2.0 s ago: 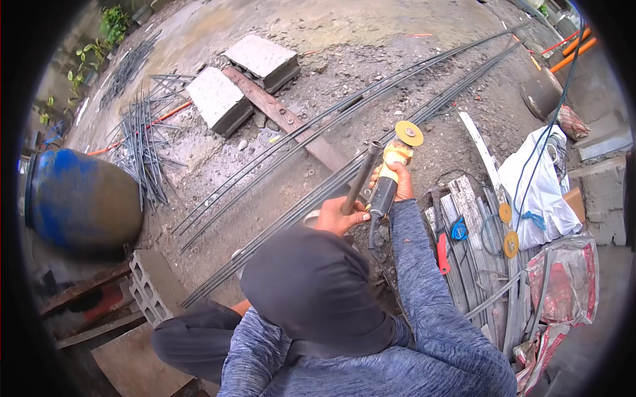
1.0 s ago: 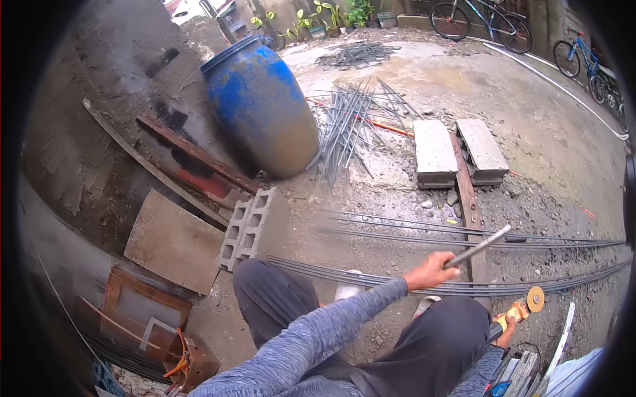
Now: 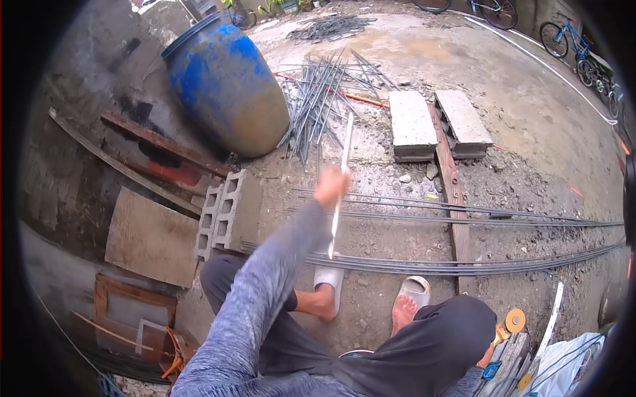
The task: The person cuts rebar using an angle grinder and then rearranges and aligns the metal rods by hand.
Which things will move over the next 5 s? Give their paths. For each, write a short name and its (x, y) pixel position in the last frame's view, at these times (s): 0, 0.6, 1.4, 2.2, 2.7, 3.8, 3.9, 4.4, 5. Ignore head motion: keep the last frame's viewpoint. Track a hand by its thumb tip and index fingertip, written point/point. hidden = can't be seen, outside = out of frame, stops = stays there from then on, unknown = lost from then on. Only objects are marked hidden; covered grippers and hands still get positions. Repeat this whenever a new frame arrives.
yellow angle grinder: (500, 334) (504, 337) (484, 353) (499, 352) (507, 370) (497, 372) (497, 370) (485, 365) (479, 377)
short metal pipe: (341, 185) (310, 68) stops
left hand: (348, 173)/(345, 171) (265, 217)/(261, 217) (279, 219)/(273, 212) (454, 394)/(472, 373) outside outside/(469, 395) outside/(468, 391) outside/(464, 382) outside/(469, 389)
right hand: (489, 339)/(486, 336) (487, 338)/(483, 334) (482, 350)/(477, 350) (498, 353)/(495, 344) (510, 381)/(508, 362) (506, 378)/(501, 360) (503, 377)/(498, 359) (498, 355)/(487, 340) (483, 330)/(471, 319)

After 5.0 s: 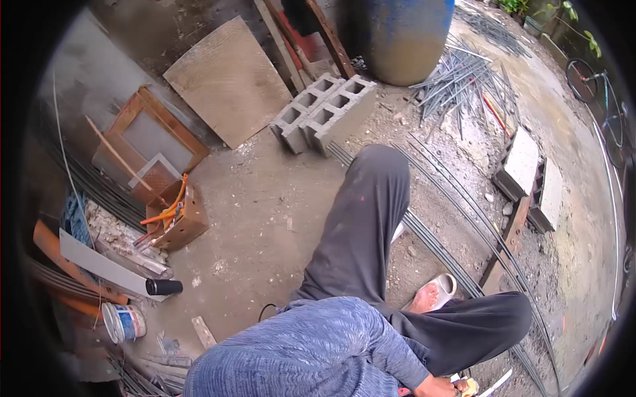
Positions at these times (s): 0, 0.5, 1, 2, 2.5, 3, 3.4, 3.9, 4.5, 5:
yellow angle grinder: (465, 387) (463, 390) (466, 375) (482, 318) (481, 314) (482, 313) (483, 312) (482, 314) (480, 314) (478, 318)
left hand: outside/(452, 394) (436, 395)/(447, 389) (525, 242)/(524, 230) (430, 255)/(441, 246) (432, 253)/(441, 247) stops
right hand: (490, 352)/(487, 338) (475, 386)/(476, 375) (467, 371)/(463, 369) (473, 319)/(478, 321) (473, 317)/(480, 319) (473, 317)/(480, 319) (474, 315)/(482, 317) (472, 317)/(481, 317) (471, 317)/(480, 318) (468, 321)/(477, 320)

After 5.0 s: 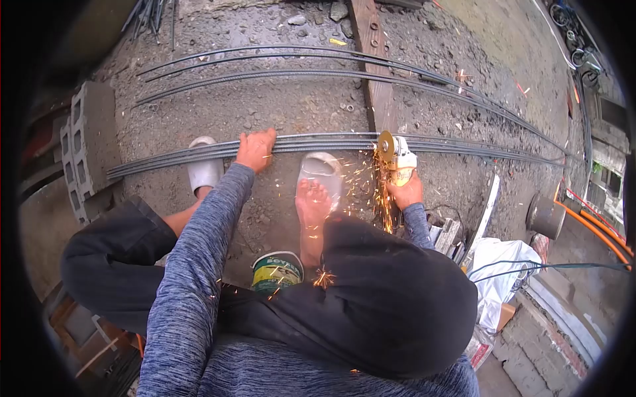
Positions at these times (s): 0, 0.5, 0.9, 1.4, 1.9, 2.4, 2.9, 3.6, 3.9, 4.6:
yellow angle grinder: (401, 169) (401, 173) (401, 177) (402, 169) (402, 160) (403, 158) (403, 155) (402, 163) (403, 170) (402, 172)

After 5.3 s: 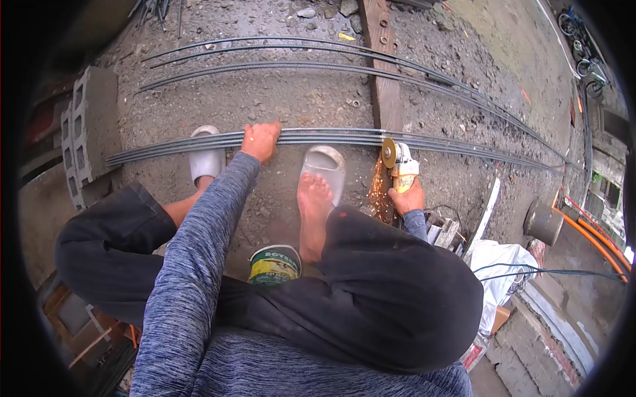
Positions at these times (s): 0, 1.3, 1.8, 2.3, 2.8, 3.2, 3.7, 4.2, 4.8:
yellow angle grinder: (404, 174) (407, 152) (406, 155) (405, 166) (405, 171) (405, 166) (405, 162) (405, 159) (405, 173)
right hand: (393, 190)/(408, 178) (394, 169)/(409, 160) (394, 171)/(409, 163) (394, 181)/(409, 170) (393, 186)/(409, 174) (393, 183)/(409, 171) (392, 177)/(410, 166) (393, 175)/(409, 165) (392, 187)/(407, 177)

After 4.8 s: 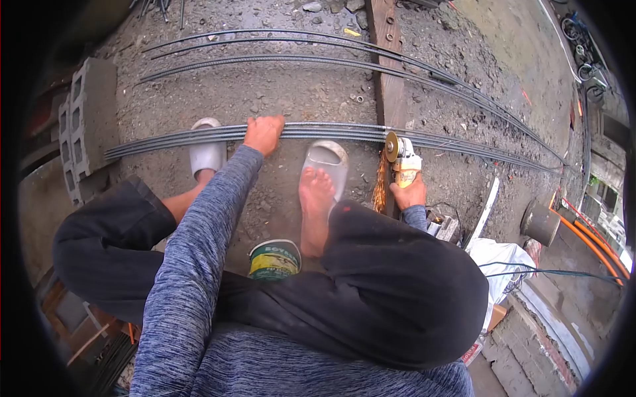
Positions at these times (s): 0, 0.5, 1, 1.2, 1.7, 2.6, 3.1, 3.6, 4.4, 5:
yellow angle grinder: (407, 170) (408, 160) (408, 153) (408, 150) (408, 156) (407, 166) (408, 162) (407, 166) (408, 160) (407, 165)
right hand: (394, 184)/(409, 174) (394, 175)/(411, 164) (395, 168)/(411, 160) (395, 165)/(411, 158) (395, 170)/(411, 163) (394, 180)/(411, 169) (395, 177)/(411, 167) (394, 181)/(411, 171) (395, 175)/(412, 165) (394, 180)/(411, 171)

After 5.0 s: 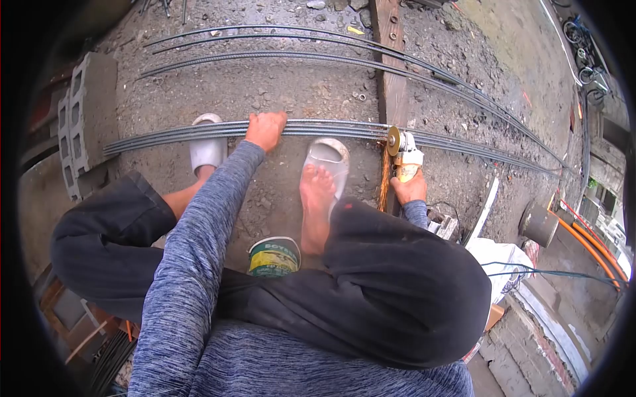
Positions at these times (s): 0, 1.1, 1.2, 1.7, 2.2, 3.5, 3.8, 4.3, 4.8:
yellow angle grinder: (408, 164) (409, 163) (409, 162) (409, 167) (409, 153) (409, 160) (408, 165) (408, 159) (413, 198)
right hand: (395, 178)/(412, 169) (396, 178)/(412, 170) (395, 177)/(411, 169) (396, 181)/(411, 173) (396, 167)/(412, 160) (396, 175)/(411, 167) (396, 179)/(412, 170) (394, 173)/(411, 165) (397, 207)/(411, 201)

